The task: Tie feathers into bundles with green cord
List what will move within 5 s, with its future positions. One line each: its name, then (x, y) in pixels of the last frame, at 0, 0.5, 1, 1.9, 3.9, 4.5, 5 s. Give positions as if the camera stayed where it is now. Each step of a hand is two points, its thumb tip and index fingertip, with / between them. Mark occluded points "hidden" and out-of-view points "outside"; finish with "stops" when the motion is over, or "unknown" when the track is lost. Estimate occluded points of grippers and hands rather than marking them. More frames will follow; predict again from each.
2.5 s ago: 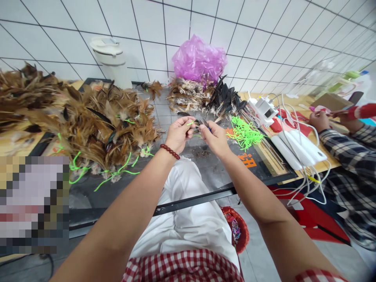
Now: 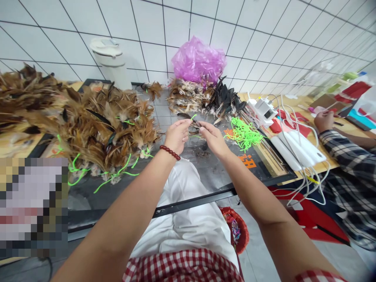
small brown feather bundle: (194, 127) (196, 127) (193, 127) (180, 123) (173, 124) (184, 128) hidden
short green cord: (193, 118) (200, 122) (188, 133) stops
blue thread snips: (200, 126) (200, 128) hidden hidden (240, 131) stops
left hand: (193, 121)/(191, 122) (197, 125)/(196, 127) (193, 121)/(192, 123) (184, 120)/(185, 123) (177, 118)/(177, 121) (189, 130)/(189, 129) (186, 139)/(187, 137)
right hand: (201, 126)/(197, 124) (199, 129)/(195, 126) (207, 123)/(204, 120) (204, 116)/(201, 117) (250, 224)/(250, 223) (208, 139)/(207, 142) (216, 128)/(215, 129)

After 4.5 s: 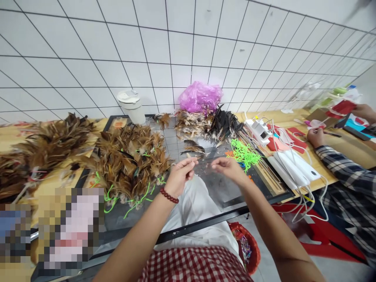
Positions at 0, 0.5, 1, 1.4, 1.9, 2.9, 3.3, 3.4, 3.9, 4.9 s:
short green cord: (196, 165) (196, 165) (196, 165) (196, 165) (196, 165) (196, 165) (196, 165) (194, 166) (202, 159) hidden
left hand: (196, 164)/(196, 160) (194, 168)/(195, 166) (193, 179)/(197, 180) (188, 178)/(191, 178) (199, 156)/(199, 157) (193, 155)/(190, 156) (189, 157)/(189, 160) (192, 167)/(190, 169) (190, 165)/(191, 166) (190, 155)/(190, 156)
right hand: (212, 167)/(212, 168) (218, 152)/(217, 151) (229, 147)/(228, 149) (270, 201)/(271, 206) unknown

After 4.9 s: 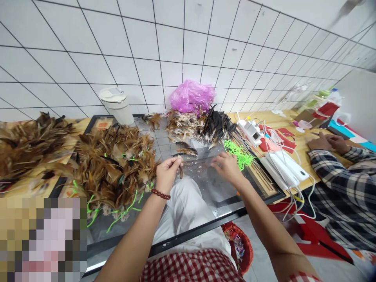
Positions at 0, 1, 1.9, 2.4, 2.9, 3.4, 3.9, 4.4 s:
small brown feather bundle: (180, 168) (168, 163) (169, 165) (170, 165) (170, 166) (172, 166) (177, 170) (177, 171)
loose bunch of dark and tan feathers: (186, 149) (186, 149) (170, 144) (182, 139) (184, 148) (203, 182) (208, 167) (200, 172)
left hand: (182, 159)/(182, 160) (173, 159)/(174, 158) (165, 157)/(166, 155) (168, 157)/(168, 156) (168, 157)/(168, 156) (172, 158)/(172, 156) (178, 160)/(178, 159) (179, 161)/(180, 161)
right hand: (213, 164)/(213, 163) (190, 146)/(187, 144) (176, 151)/(174, 142) (188, 141)/(189, 140) (191, 150)/(191, 150) (208, 180)/(207, 181) (214, 169)/(214, 171) (206, 177)/(207, 177)

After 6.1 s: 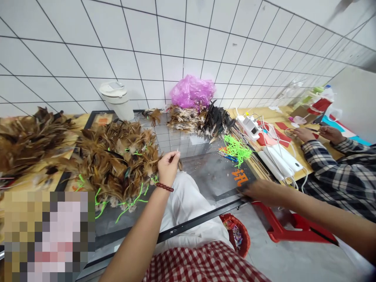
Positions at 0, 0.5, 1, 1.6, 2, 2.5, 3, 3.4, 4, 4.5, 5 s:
small brown feather bundle: (179, 162) (182, 163) (186, 164) (179, 161) (182, 162) (186, 162) (178, 162) (180, 161) (192, 163) (190, 167) (191, 167)
loose bunch of dark and tan feathers: hidden (211, 158) (262, 209) (189, 143) stops
left hand: (180, 154)/(180, 153) (183, 154)/(182, 153) (186, 155)/(186, 154) (180, 152)/(178, 152) (184, 155)/(182, 154) (187, 155)/(186, 155) (180, 152)/(179, 154) (182, 152)/(181, 155) (193, 158)/(193, 158) (194, 160)/(194, 163) (197, 159)/(197, 165)

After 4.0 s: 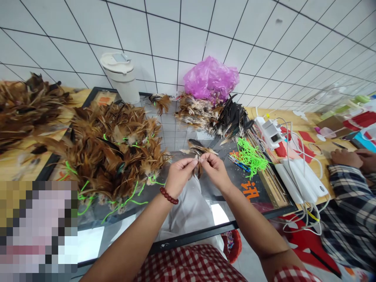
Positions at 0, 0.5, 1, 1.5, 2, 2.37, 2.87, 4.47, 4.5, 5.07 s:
small brown feather bundle: (197, 167) (195, 173) (197, 173) (188, 167) (189, 165) (190, 167) (191, 167) (196, 169) (196, 167) (194, 161)
left hand: (200, 162)/(199, 161) (201, 166)/(200, 168) (205, 165)/(204, 171) (194, 157)/(194, 158) (192, 156)/(191, 156) (193, 157)/(193, 158) (195, 158)/(195, 160) (197, 159)/(197, 161) (196, 158)/(197, 159) (194, 155)/(194, 158)
right hand: (200, 160)/(200, 163) (201, 160)/(197, 159) (203, 159)/(203, 163) (208, 156)/(209, 158) (210, 158)/(208, 156) (209, 163)/(206, 165) (226, 152)/(223, 153) unknown

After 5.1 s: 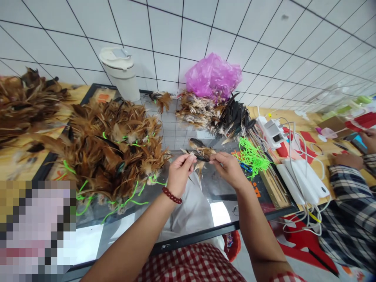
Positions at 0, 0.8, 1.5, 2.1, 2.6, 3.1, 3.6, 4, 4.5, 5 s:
small brown feather bundle: (196, 161) (200, 172) (182, 166) (189, 167) (194, 167) (194, 169) (200, 174) stops
left hand: (196, 155)/(196, 158) (206, 165)/(207, 168) (182, 150)/(183, 153) (191, 155)/(191, 157) (197, 158)/(196, 157) (199, 159)/(198, 160) (205, 163)/(204, 171) stops
right hand: (211, 162)/(208, 163) (207, 164)/(205, 151) (204, 177)/(197, 179) (222, 152)/(223, 152) (202, 165)/(205, 162) (199, 168)/(202, 165) (208, 161)/(208, 164) (206, 165)/(202, 161) (206, 163)/(200, 158) (206, 165)/(201, 161)

